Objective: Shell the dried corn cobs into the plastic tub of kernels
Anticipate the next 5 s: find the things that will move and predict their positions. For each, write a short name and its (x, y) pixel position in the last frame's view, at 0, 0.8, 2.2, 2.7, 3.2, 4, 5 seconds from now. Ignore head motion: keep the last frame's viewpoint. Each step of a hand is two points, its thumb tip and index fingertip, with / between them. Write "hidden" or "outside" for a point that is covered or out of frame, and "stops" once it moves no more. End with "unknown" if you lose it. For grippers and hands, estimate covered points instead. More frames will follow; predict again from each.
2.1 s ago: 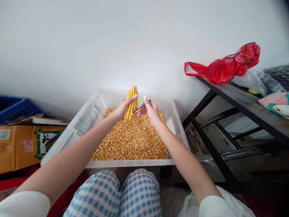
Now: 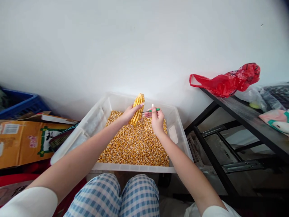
right hand: (155, 107)/(151, 111) (159, 104)/(154, 109) (160, 104)/(155, 107) (160, 104)/(154, 107) (159, 104)/(154, 107) (159, 105)/(154, 108) (156, 107)/(151, 109)

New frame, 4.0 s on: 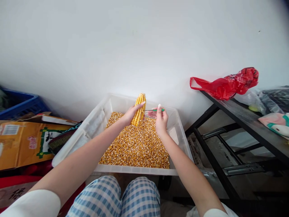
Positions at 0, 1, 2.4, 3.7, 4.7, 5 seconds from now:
yellow dried corn cob: (139, 110) (139, 110) (140, 111) (143, 114) (140, 112) (140, 112)
left hand: (144, 104)/(144, 110) (145, 105)/(145, 109) (146, 107)/(145, 111) (150, 114)/(149, 114) (145, 107)/(146, 114) (145, 107)/(146, 112)

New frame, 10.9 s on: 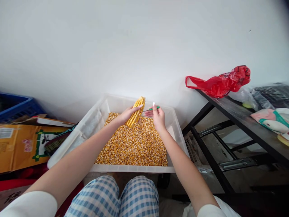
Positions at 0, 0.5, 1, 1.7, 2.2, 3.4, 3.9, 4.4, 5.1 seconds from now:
green-handled metal tool: (151, 109) (154, 106) (153, 107) (154, 107) (154, 109) (154, 111) (156, 108) (157, 107) (156, 109)
left hand: (141, 107)/(142, 111) (140, 106)/(142, 112) (141, 107)/(143, 112) (141, 107)/(143, 111) (142, 108)/(144, 112) (145, 114)/(144, 115) (143, 111)/(144, 115) stops
right hand: (155, 105)/(150, 109) (159, 104)/(154, 106) (158, 104)/(153, 106) (158, 104)/(154, 106) (158, 107)/(153, 108) (159, 105)/(154, 110) (161, 104)/(156, 108) (164, 103)/(158, 107) (160, 106)/(156, 108)

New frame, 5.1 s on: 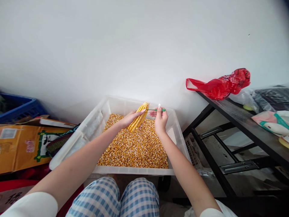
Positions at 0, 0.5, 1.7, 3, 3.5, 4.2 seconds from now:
yellow dried corn cob: (139, 117) (139, 118) (139, 119) (138, 121) (139, 123) (138, 121)
left hand: (144, 112)/(145, 117) (147, 115)/(146, 116) (146, 116)/(146, 118) (146, 119)/(146, 121) (147, 125)/(147, 122) (146, 119)/(146, 119)

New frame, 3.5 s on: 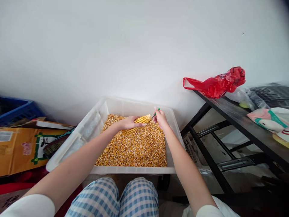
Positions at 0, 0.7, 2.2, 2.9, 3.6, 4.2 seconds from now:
yellow dried corn cob: (137, 123) (135, 121) (129, 109) (129, 110) (124, 108) (126, 107)
green-handled metal tool: (154, 115) (156, 111) (141, 116) (142, 113) (137, 114) (141, 115)
left hand: (144, 125)/(145, 122) (143, 119)/(144, 119) (130, 101)/(135, 109) (127, 101)/(134, 107) (118, 99)/(128, 104) (121, 99)/(130, 104)
right hand: (156, 106)/(154, 113) (161, 105)/(156, 111) (144, 111)/(141, 117) (147, 109)/(143, 112) (140, 113)/(136, 112) (141, 112)/(141, 118)

